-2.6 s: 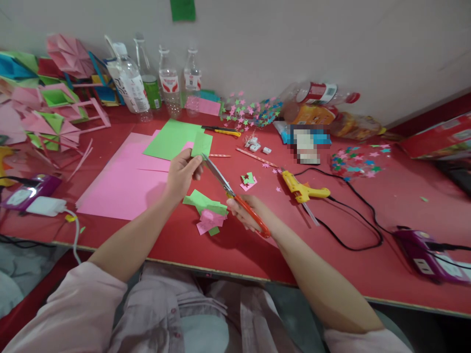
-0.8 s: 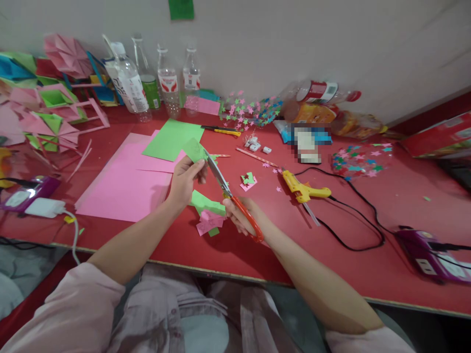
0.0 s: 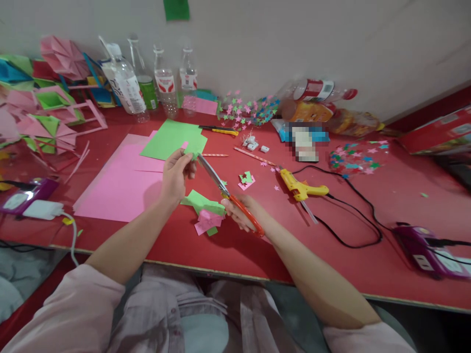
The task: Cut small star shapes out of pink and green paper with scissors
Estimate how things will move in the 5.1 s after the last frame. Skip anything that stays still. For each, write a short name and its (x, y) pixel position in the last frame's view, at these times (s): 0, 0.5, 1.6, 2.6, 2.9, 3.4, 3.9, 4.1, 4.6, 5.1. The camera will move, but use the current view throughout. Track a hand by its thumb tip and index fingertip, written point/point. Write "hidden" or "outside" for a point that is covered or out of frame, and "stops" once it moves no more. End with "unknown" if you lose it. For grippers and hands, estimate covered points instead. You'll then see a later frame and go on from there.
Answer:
small green paper piece: (196, 145) (200, 143) (208, 150) (209, 151) (209, 150) (210, 153) (210, 153) (209, 153) (209, 152) (207, 147)

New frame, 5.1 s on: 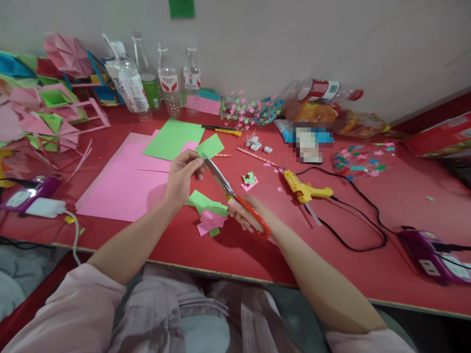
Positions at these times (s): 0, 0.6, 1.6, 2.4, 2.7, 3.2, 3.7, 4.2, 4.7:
small green paper piece: (210, 147) (210, 147) (208, 147) (211, 154) (211, 154) (211, 159) stops
right hand: (225, 196)/(235, 215) (220, 197)/(233, 214) (212, 200)/(229, 213) (220, 197)/(230, 215) (218, 197)/(231, 212) (220, 200)/(233, 215) stops

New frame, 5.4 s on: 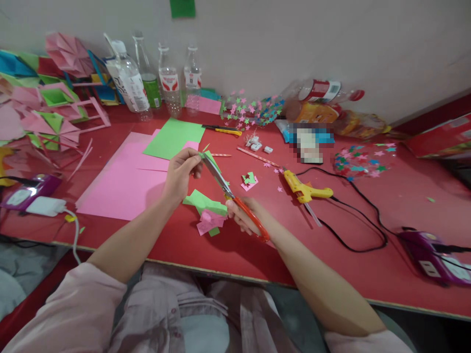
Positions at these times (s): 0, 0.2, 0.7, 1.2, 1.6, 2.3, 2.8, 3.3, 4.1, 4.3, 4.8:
small green paper piece: (210, 160) (210, 160) (208, 160) (208, 161) (207, 163) (216, 159) (220, 158) (219, 158) (219, 156) (219, 157) (211, 151)

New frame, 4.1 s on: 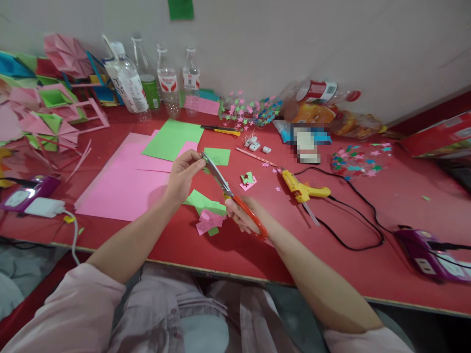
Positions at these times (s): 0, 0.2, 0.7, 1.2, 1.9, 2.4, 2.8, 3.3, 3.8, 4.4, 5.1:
scissors with red and yellow handles: (230, 193) (228, 193) (228, 193) (256, 171) (279, 169) (265, 171) (255, 174) (268, 173) (246, 179) (238, 191) (235, 193)
small green paper piece: (218, 156) (218, 157) (210, 152) (232, 183) (252, 175) (239, 179) (232, 182) (237, 177) (218, 164) (201, 150) (209, 157)
left hand: (206, 160)/(200, 166) (206, 161)/(200, 165) (200, 156)/(195, 161) (226, 181)/(220, 184) (220, 183)/(220, 185) (230, 179)/(225, 169) (231, 185)/(223, 189) (236, 189)/(229, 192) (217, 168)/(208, 172) (202, 155)/(194, 161) (210, 160)/(204, 166)
right hand: (219, 196)/(233, 214) (218, 195)/(232, 213) (218, 196)/(229, 212) (238, 180)/(248, 191) (256, 174)/(265, 189) (244, 180)/(250, 189) (237, 183)/(242, 188) (245, 180)/(247, 185) (232, 184)/(248, 195) (222, 196)/(244, 204) (221, 201)/(240, 210)

